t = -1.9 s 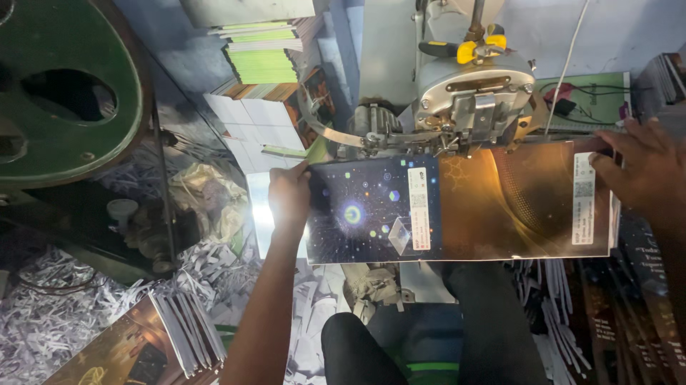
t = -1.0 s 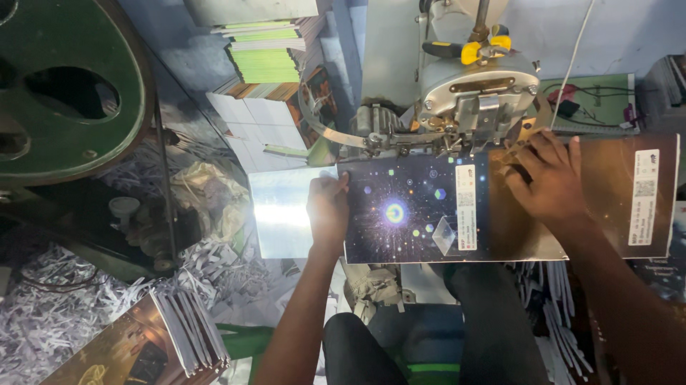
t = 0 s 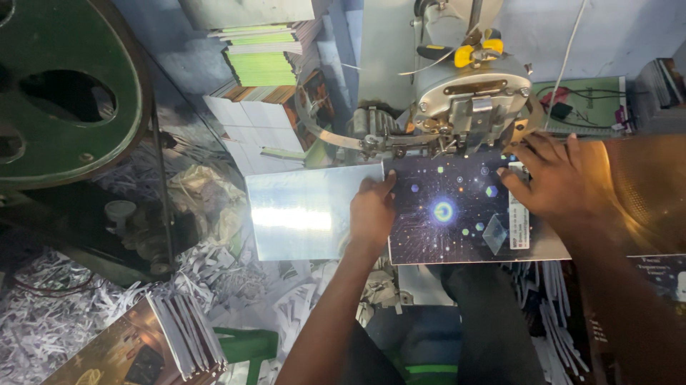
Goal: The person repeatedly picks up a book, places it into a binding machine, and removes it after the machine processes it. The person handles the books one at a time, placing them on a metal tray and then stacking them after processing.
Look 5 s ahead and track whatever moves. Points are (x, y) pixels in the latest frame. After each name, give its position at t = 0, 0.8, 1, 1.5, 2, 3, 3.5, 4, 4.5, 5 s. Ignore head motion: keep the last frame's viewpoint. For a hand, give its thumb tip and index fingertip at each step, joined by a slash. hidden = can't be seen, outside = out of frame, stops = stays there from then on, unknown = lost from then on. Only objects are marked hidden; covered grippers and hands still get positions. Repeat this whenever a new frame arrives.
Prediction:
long navy and gold book: (544, 203) (574, 205) (589, 209) (611, 213) (630, 216) (629, 226) (637, 231) outside outside outside
left hand: (388, 194)/(394, 173) (408, 198)/(415, 174) (419, 199)/(426, 174) (433, 206)/(439, 176) (439, 208)/(444, 177) (433, 219)/(437, 182) (435, 221)/(440, 186) (442, 222)/(443, 182) stops
right hand: (502, 177)/(508, 149) (477, 181)/(482, 147) (471, 182)/(477, 152) (484, 185)/(488, 150) (490, 186)/(492, 153) (527, 203)/(507, 155) (572, 200)/(551, 154) (653, 189)/(646, 158) outside outside

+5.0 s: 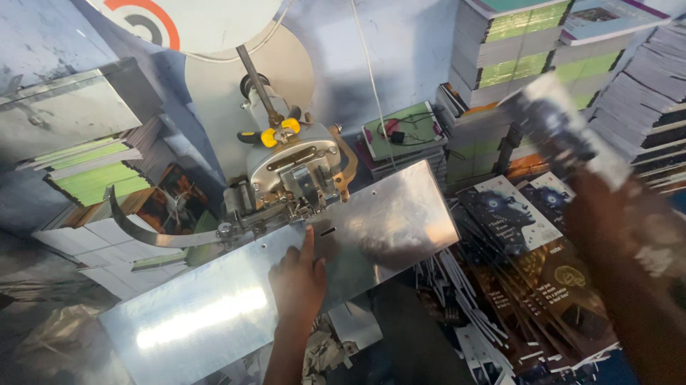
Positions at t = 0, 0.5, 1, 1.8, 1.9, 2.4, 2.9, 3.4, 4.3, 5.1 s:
long navy and gold book: (611, 187) (573, 246) (573, 246) hidden hidden hidden hidden hidden hidden hidden
left hand: (322, 263)/(307, 226) (323, 262)/(308, 228) (278, 271)/(278, 253) (230, 295)/(206, 279) (230, 294)/(206, 277) (227, 301)/(208, 284) outside/(149, 381) outside outside outside
right hand: (578, 198)/(588, 177) (475, 228)/(490, 198) (383, 237)/(381, 210) (223, 284)/(203, 263) (213, 280)/(193, 257) (190, 277)/(190, 250) (188, 279)/(184, 259) (187, 281)/(184, 260) (167, 321)/(161, 292) outside

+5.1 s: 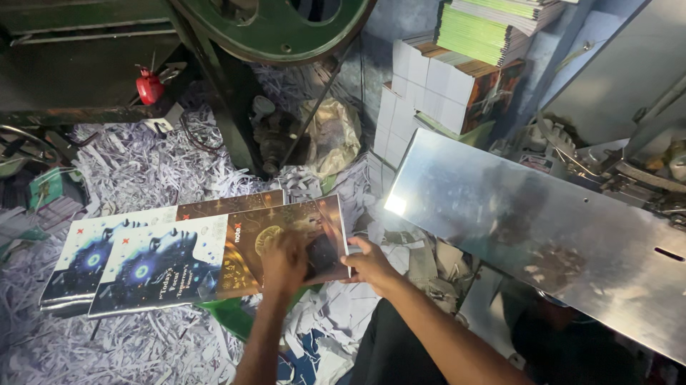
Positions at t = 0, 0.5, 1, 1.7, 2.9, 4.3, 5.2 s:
long navy and gold book: (223, 257) (227, 252) (224, 251) (250, 245) (332, 203) (450, 86) (667, 100)
left hand: (300, 245)/(303, 233) (312, 212)/(297, 200) (310, 208)/(294, 200) (188, 198)/(187, 207) (130, 185)/(126, 173) (232, 40)/(232, 26) (336, 107)/(338, 98)
right hand: (343, 259)/(345, 243) (355, 259)/(353, 243) (347, 257)/(343, 256) (392, 246)/(384, 249) (499, 183)/(470, 209) (510, 203)/(503, 215) (595, 220)/(596, 248)

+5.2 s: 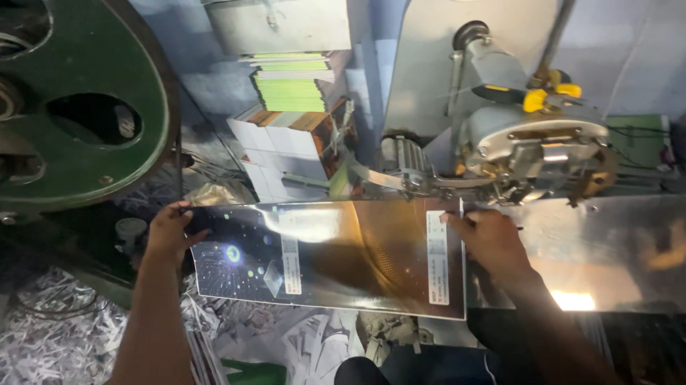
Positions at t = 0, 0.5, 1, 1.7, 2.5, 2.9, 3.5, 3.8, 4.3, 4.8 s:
long navy and gold book: (322, 255) (366, 248) (379, 248) (387, 250) (437, 250) (464, 247) (489, 248) (517, 253) (543, 254) (582, 254)
left hand: (192, 214)/(190, 205) (237, 207)/(237, 197) (248, 204)/(248, 191) (252, 207)/(256, 199) (293, 211)/(297, 195) (317, 210)/(320, 192) (337, 223)/(324, 200) (362, 230)/(361, 213) (386, 235)/(385, 214) (423, 241)/(424, 216)
right hand: (445, 219)/(461, 238) (502, 216)/(524, 232) (518, 226)/(523, 189) (526, 229)/(528, 190) (582, 227)/(584, 185) (611, 223)/(616, 185) (635, 201)/(650, 190) (538, 218)/(542, 195) (548, 223)/(556, 197) (519, 221)/(527, 189)

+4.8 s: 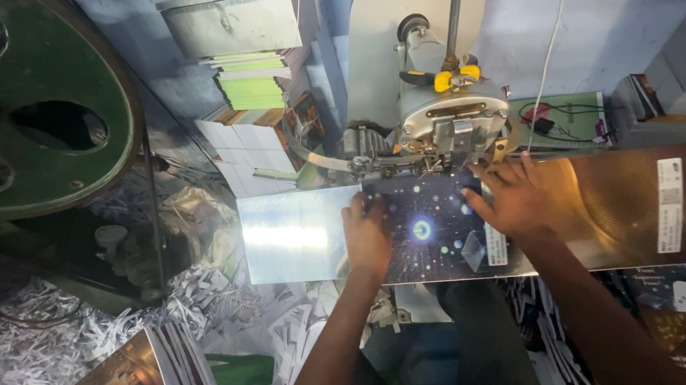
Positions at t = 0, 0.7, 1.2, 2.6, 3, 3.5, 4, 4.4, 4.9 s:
long navy and gold book: (520, 219) (559, 224) (591, 212) outside outside outside outside stops
left hand: (380, 221)/(379, 197) (406, 226)/(409, 200) (427, 234)/(434, 209) (442, 236)/(435, 211) (441, 233)/(435, 210) (444, 237)/(437, 209) (439, 243)/(440, 214) (364, 234)/(361, 213) (342, 242)/(327, 219)
right hand: (466, 195)/(472, 164) (461, 200)/(468, 167) (473, 197)/(479, 162) outside outside outside/(683, 276) (637, 278)/(639, 255) (592, 238)/(589, 216) (458, 232)/(449, 212)

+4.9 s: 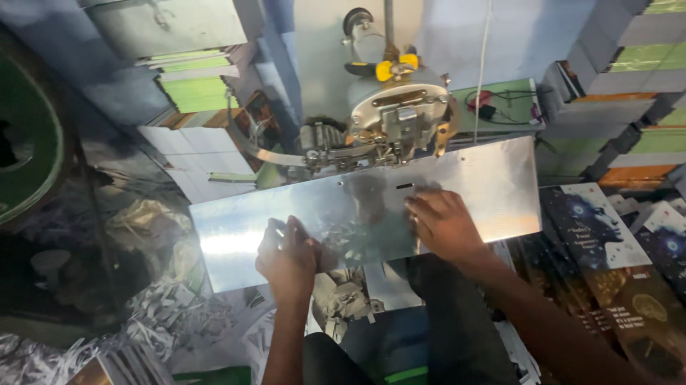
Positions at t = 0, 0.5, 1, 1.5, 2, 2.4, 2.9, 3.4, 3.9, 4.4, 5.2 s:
long navy and gold book: (91, 374) (91, 374) (91, 374) (91, 374) outside outside outside outside outside outside outside
left hand: (308, 241)/(290, 218) (306, 253)/(299, 231) (254, 293)/(248, 277) outside outside outside outside (157, 357)/(137, 348) (165, 345)/(160, 340) (156, 351)/(145, 346) outside
right hand: (418, 220)/(408, 202) (335, 225)/(318, 209) (279, 210)/(270, 183) (275, 209)/(271, 185) (276, 211)/(272, 183) (257, 261)/(243, 238) (206, 361)/(209, 358) (233, 354)/(225, 330) (243, 347)/(238, 323) (241, 365)/(238, 363) (306, 317)/(299, 321)

